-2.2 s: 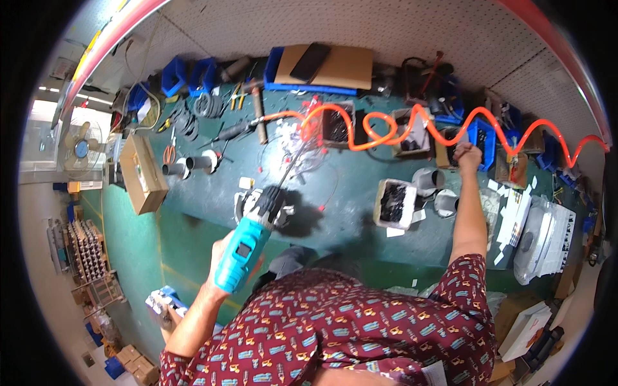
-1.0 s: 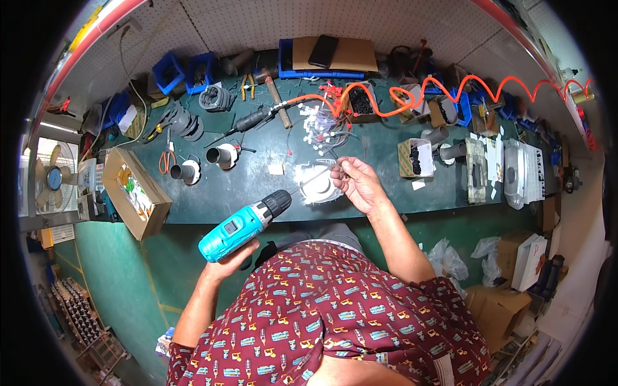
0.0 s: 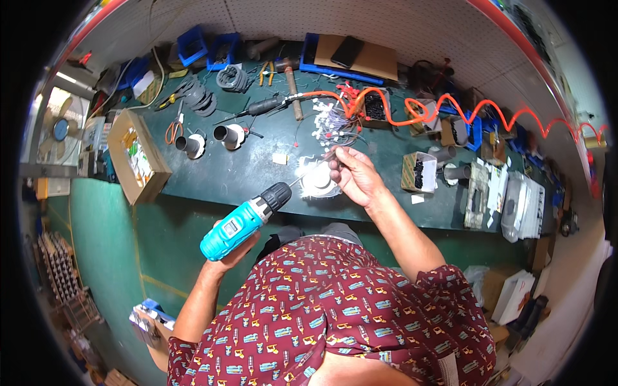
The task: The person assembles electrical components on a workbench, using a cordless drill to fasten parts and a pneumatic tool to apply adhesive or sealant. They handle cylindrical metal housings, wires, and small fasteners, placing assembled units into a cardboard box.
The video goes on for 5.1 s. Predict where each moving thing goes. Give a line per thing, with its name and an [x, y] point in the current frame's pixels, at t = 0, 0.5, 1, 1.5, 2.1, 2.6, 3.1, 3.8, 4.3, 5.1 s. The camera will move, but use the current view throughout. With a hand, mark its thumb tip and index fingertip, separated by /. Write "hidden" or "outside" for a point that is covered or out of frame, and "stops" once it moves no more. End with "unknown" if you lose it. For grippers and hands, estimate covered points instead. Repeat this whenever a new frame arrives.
teal cordless drill: [241, 223] [265, 238] [280, 217] [311, 140] [263, 185] [249, 230] [231, 224] [246, 236] [260, 265] [264, 228]
small bunch of dark screws: [337, 162] hidden hidden hidden [363, 161] [341, 158] [335, 157] [334, 158] [330, 176] hidden
left hand: [257, 233]/[255, 229] [279, 247]/[276, 245] [285, 232]/[278, 221] [296, 170]/[292, 153] [285, 212]/[282, 181] [273, 246]/[266, 228] [251, 241]/[248, 221] [269, 251]/[262, 233] [285, 277]/[275, 261] [282, 250]/[276, 223]
right hand: [341, 151]/[335, 151] [330, 165]/[329, 152] [327, 169]/[320, 157] [328, 170]/[319, 158] [358, 154]/[353, 149] [345, 160]/[335, 152] [339, 159]/[332, 150] [339, 158]/[331, 153] [334, 178]/[327, 177] [331, 196]/[311, 175]

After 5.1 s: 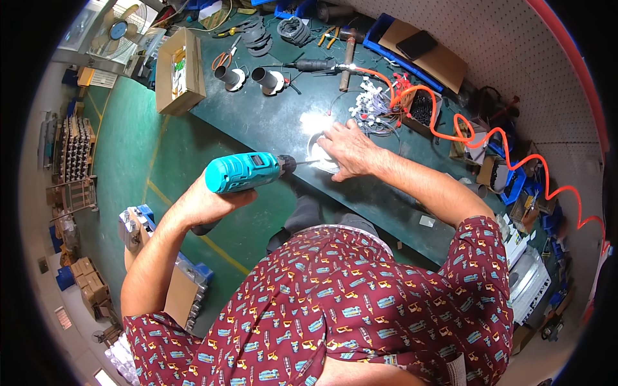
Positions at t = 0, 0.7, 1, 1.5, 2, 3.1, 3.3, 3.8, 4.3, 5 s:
teal cordless drill: [246, 172] [286, 186] [290, 180] [251, 185] [240, 195] [266, 204] [267, 203] [263, 200] [323, 179] [309, 160]
small bunch of dark screws: hidden hidden hidden [370, 126] [355, 151] hidden hidden hidden hidden hidden
left hand: [254, 200]/[261, 172] [267, 203]/[270, 183] [272, 202]/[273, 182] [266, 213]/[264, 191] [258, 218]/[257, 200] [277, 220]/[276, 211] [278, 219]/[278, 206] [278, 220]/[276, 204] [300, 187]/[301, 173] [301, 188]/[298, 173]
right hand: [339, 175]/[327, 145] [337, 177]/[323, 145] [336, 175]/[325, 146] [371, 126]/[365, 117] [361, 151]/[355, 146] [356, 165]/[339, 159] [357, 146]/[349, 130] [356, 141]/[352, 129] [350, 141]/[342, 130] [350, 140]/[350, 126]

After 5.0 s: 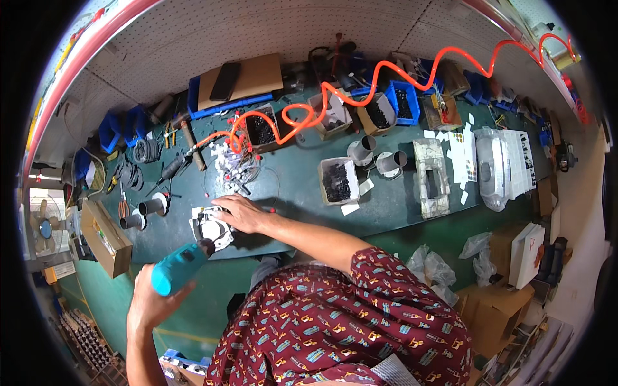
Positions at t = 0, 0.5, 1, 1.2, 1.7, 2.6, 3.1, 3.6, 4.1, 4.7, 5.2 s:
teal cordless drill: [180, 267] [164, 292] [168, 303] [171, 309] [171, 305] [169, 313] [171, 312] [182, 296] [158, 247] [189, 253] [185, 238]
silver metal motor housing assembly: [212, 227] [214, 233] [214, 233] [214, 233] [214, 233] [214, 233] [214, 233] [214, 233] [216, 230] [218, 233] [225, 233]
left hand: [188, 289]/[181, 281] [185, 309]/[179, 299] [190, 309]/[180, 299] [193, 313]/[181, 301] [193, 312]/[183, 300] [189, 321]/[183, 307] [182, 321]/[175, 313] [182, 306]/[176, 297] [165, 276]/[157, 259] [183, 267]/[176, 250] [181, 194]/[174, 178]
right hand: [219, 213]/[216, 201] [377, 117]/[377, 115] [384, 119]/[385, 118] [378, 117]/[380, 117] [368, 125]/[370, 119] [215, 217]/[212, 209] [210, 230]/[204, 226] [220, 221]/[209, 204] [227, 222]/[217, 208] [234, 223]/[221, 211] [238, 225]/[233, 206]

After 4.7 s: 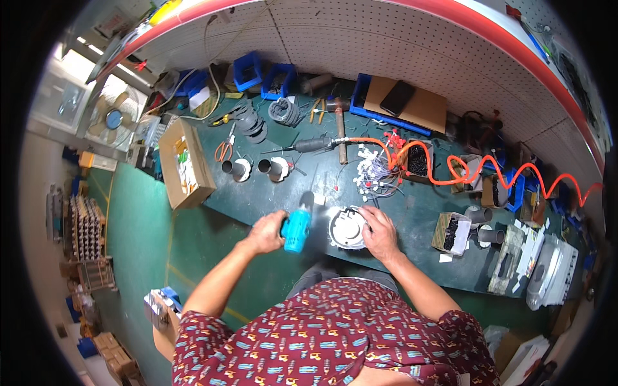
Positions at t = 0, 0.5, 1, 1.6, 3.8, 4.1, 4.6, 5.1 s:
teal cordless drill: [297, 228] [300, 215] stops
silver metal motor housing assembly: [349, 228] [352, 230] [409, 244] [416, 239] stops
black pneumatic screwdriver with orange hose: [313, 144] [315, 144] [334, 141] [445, 188] [472, 227] [471, 228] [465, 243] [430, 259]
left hand: [284, 237]/[285, 217] [309, 168]/[309, 150] [321, 149]/[322, 139] [437, 193]/[440, 175] [463, 232]/[472, 221] [461, 232]/[466, 226] [458, 239]/[465, 227] [424, 253]/[428, 238]
right hand: [367, 226]/[362, 210] [369, 230]/[374, 212] [423, 248]/[432, 236] [427, 244]/[437, 230] [425, 243]/[435, 228] [424, 241]/[433, 226] [429, 242]/[437, 228] [433, 244]/[436, 234]

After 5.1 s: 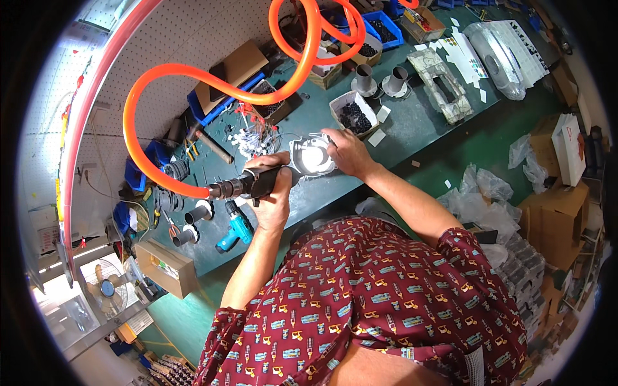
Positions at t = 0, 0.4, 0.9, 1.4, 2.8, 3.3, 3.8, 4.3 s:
black pneumatic screwdriver with orange hose: [255, 182] [257, 190] [270, 190] [284, 192] [242, 185] [255, 174] [252, 162] [258, 173]
left hand: [288, 171]/[269, 161] [287, 177]/[268, 167] [301, 178]/[288, 167] [313, 177]/[305, 174] [264, 167]/[248, 162] [283, 162]/[270, 149] [282, 151]/[272, 145] [295, 156]/[277, 147]

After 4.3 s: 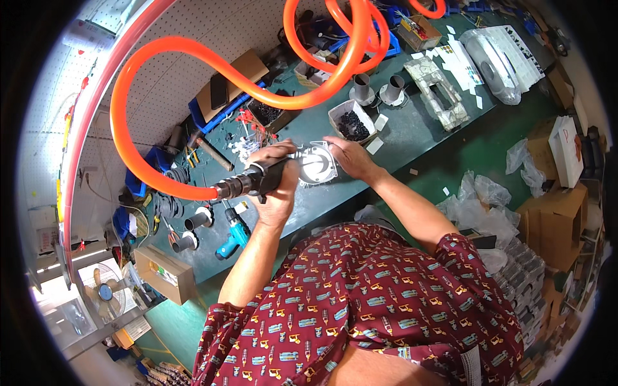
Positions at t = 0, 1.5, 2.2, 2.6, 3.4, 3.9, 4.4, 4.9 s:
silver metal motor housing assembly: [316, 163] [305, 160] [332, 161] [330, 170] [322, 171] [305, 174] stops
black pneumatic screwdriver with orange hose: [259, 179] [318, 159] [297, 171] [299, 166] [286, 163] stops
left hand: [295, 162]/[278, 154] [337, 158]/[335, 145] [301, 185]/[291, 173] [299, 179]/[293, 169] [300, 175]/[297, 165] [324, 147]/[320, 140] [425, 120]/[421, 104] [438, 130]/[432, 113]
right hand: [333, 147]/[325, 138] [331, 159]/[323, 146] [343, 157]/[341, 139] [338, 162]/[327, 140] [353, 155]/[355, 142] [413, 116]/[409, 113] [457, 121]/[453, 119] [466, 107]/[462, 105]

